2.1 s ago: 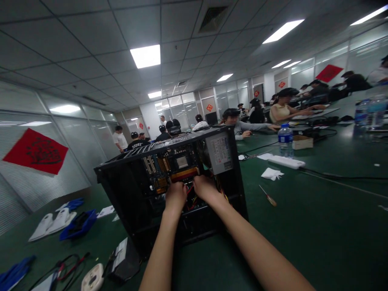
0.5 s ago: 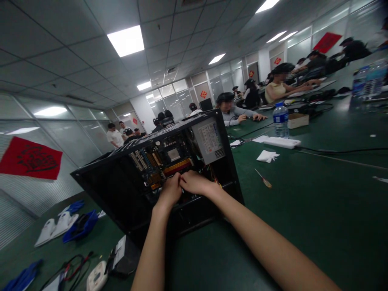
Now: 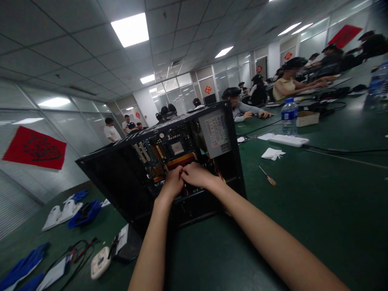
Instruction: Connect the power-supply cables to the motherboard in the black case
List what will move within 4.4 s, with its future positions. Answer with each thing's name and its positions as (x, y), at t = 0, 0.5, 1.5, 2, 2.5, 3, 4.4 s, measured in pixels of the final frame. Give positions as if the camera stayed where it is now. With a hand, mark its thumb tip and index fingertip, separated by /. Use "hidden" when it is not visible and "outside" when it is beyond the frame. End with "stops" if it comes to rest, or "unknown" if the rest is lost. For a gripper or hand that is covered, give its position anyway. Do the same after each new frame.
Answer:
black ATX power connector with multicolored wires: (183, 178) (184, 178) (183, 177) (184, 176) (183, 175) (190, 179) (192, 185)
left hand: (181, 176)/(187, 176) (180, 174)/(184, 174) (182, 176)/(185, 183) (183, 177)/(186, 183) (182, 179)/(184, 182) (188, 186)/(191, 187) (189, 186)/(193, 187)
right hand: (183, 173)/(185, 177) (184, 172)/(185, 177) (183, 174)/(185, 178) (182, 171)/(185, 177) (182, 173)/(185, 179) (192, 182)/(193, 183) (194, 191)/(193, 190)

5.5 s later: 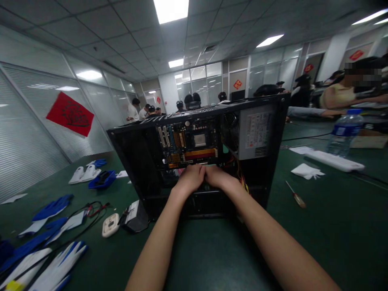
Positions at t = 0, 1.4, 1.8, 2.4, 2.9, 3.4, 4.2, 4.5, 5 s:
black ATX power connector with multicolored wires: (206, 173) (200, 159) (202, 139) (201, 140) (203, 140) (206, 141) (224, 134) (231, 129) (218, 131)
left hand: (204, 167)/(205, 173) (200, 137)/(198, 146) (188, 133)/(195, 133) (192, 135)/(192, 132) (192, 133)/(192, 130) (192, 137)/(192, 130) (218, 150)/(216, 124) (219, 162)/(213, 120) (210, 160)/(209, 151)
right hand: (206, 174)/(204, 176) (187, 177)/(203, 185) (195, 144)/(205, 159) (193, 141)/(205, 151) (191, 141)/(196, 154) (193, 142)/(199, 158) (210, 140)/(213, 154) (210, 143)/(218, 154) (203, 138)/(206, 148)

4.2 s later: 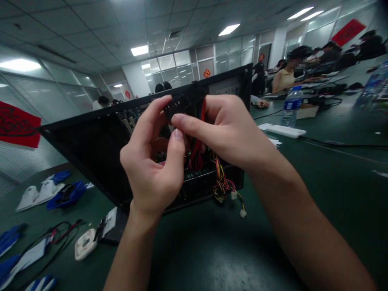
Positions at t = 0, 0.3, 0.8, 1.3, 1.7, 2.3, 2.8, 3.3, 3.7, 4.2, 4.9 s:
black ATX power connector with multicolored wires: (188, 108) (192, 97) (181, 107) (178, 146) (185, 159) (183, 160) (180, 162) (182, 164) (183, 163) (183, 164) (182, 160)
left hand: (185, 130)/(177, 97) (187, 143)/(171, 90) (178, 143)/(177, 135) (174, 149)/(174, 159) (180, 158)/(179, 166) (179, 158)/(177, 163) (179, 160)/(178, 166) (179, 161)/(179, 166) (179, 161)/(180, 166) (179, 162)/(180, 166) (176, 158)/(177, 161)
right hand: (173, 118)/(180, 136) (171, 120)/(184, 133) (164, 118)/(171, 130) (173, 138)/(178, 145) (185, 152)/(189, 158) (184, 152)/(187, 159) (183, 152)/(183, 157) stops

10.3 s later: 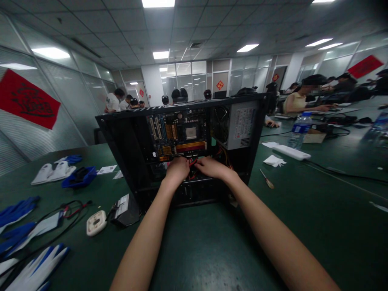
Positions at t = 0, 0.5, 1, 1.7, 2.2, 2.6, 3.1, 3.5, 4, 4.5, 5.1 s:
black ATX power connector with multicolored wires: (193, 163) (192, 163) (191, 162) (192, 163) (193, 163) (193, 163) (195, 165) (194, 164) (197, 171) stops
left hand: (188, 161)/(188, 167) (188, 161)/(189, 166) (187, 160)/(186, 165) (188, 162)/(186, 167) (189, 161)/(186, 165) (190, 162)/(190, 170) (193, 165)/(192, 173) stops
right hand: (195, 165)/(195, 170) (195, 165)/(193, 168) (194, 166)/(191, 167) (195, 164)/(193, 168) (194, 160)/(197, 166) (195, 160)/(198, 165) (195, 160)/(199, 166) (194, 164)/(198, 169) (192, 178)/(198, 182) (192, 174)/(197, 177) (193, 171)/(195, 176)

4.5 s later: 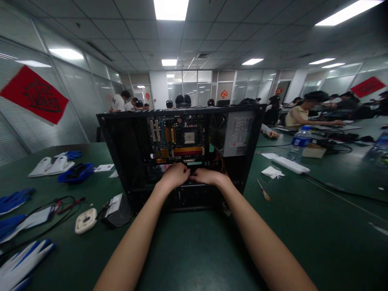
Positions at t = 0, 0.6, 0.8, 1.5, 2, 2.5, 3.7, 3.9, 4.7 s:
black ATX power connector with multicolored wires: (192, 175) (191, 173) (191, 171) (180, 150) (185, 147) (194, 147) (190, 153) stops
left hand: (190, 170)/(188, 178) (190, 170)/(188, 178) (189, 168)/(188, 176) (169, 138)/(179, 145) (178, 137)/(187, 146) (191, 145)/(198, 150) (187, 154)/(191, 144) (188, 153)/(191, 144) (188, 149)/(193, 142)
right hand: (188, 178)/(193, 182) (189, 175)/(190, 181) (191, 169)/(190, 175) (198, 137)/(199, 147) (188, 154)/(189, 162) (200, 142)/(201, 154) (190, 150)/(187, 141) (191, 149)/(189, 142) (193, 146)/(191, 135)

